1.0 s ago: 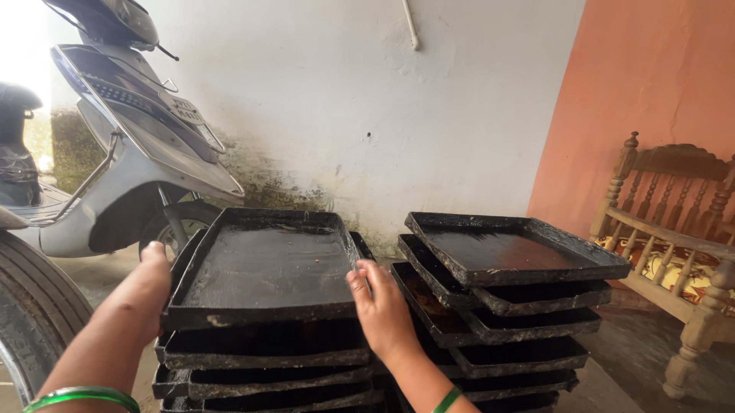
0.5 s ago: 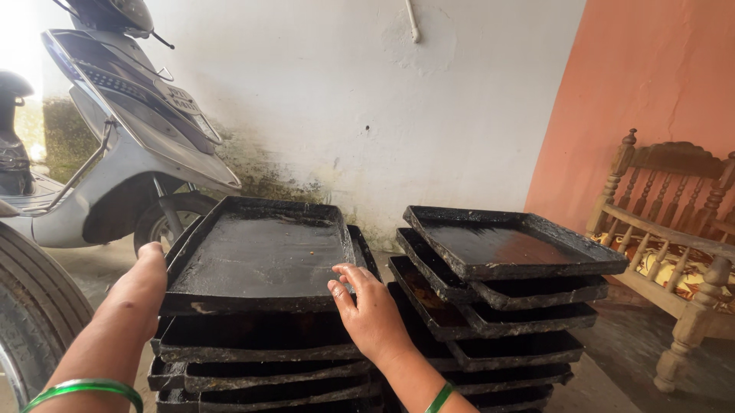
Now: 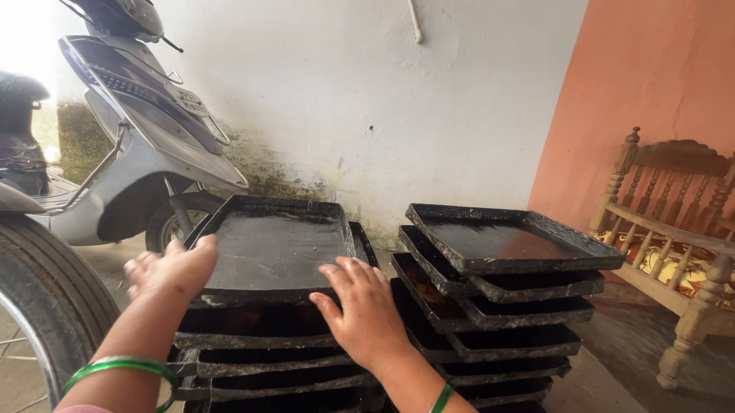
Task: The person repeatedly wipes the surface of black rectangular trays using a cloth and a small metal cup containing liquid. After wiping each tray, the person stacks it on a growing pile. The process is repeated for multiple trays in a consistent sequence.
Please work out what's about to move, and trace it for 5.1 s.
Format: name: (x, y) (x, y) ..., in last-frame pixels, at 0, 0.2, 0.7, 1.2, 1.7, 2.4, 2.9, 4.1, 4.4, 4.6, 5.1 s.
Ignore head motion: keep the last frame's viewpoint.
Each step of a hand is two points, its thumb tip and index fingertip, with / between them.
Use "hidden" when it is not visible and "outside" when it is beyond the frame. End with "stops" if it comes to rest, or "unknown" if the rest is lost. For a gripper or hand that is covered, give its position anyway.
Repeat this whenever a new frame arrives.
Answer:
left hand: (207, 239)/(173, 244) (238, 228)/(209, 235) (196, 330)/(213, 297) outside outside outside outside outside outside outside outside
right hand: (311, 297)/(324, 268) (294, 300)/(304, 269) (240, 374)/(248, 341) outside unknown

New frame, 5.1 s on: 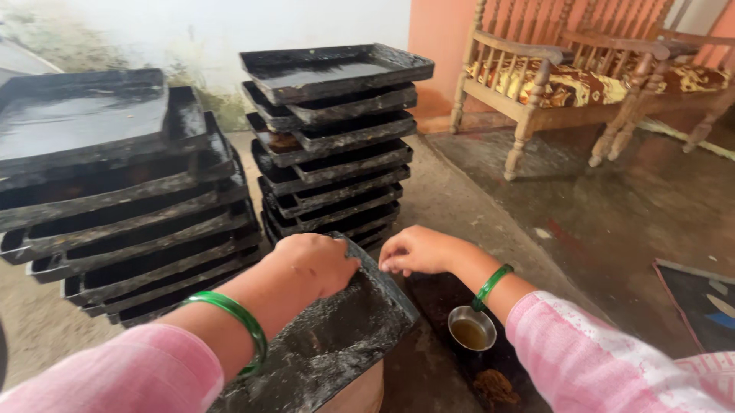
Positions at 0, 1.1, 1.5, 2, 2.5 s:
brown oily cloth: (496, 388) (493, 369) (486, 337) (403, 234) (297, 288)
left hand: (359, 263)/(337, 260) (481, 294)/(477, 288) (448, 248)/(436, 255) (306, 220)/(320, 241) (241, 239)/(263, 257)
right hand: (386, 268)/(384, 268) (484, 360)/(486, 370) (481, 321)/(481, 319) (388, 230)/(390, 222) (308, 239)/(306, 227)

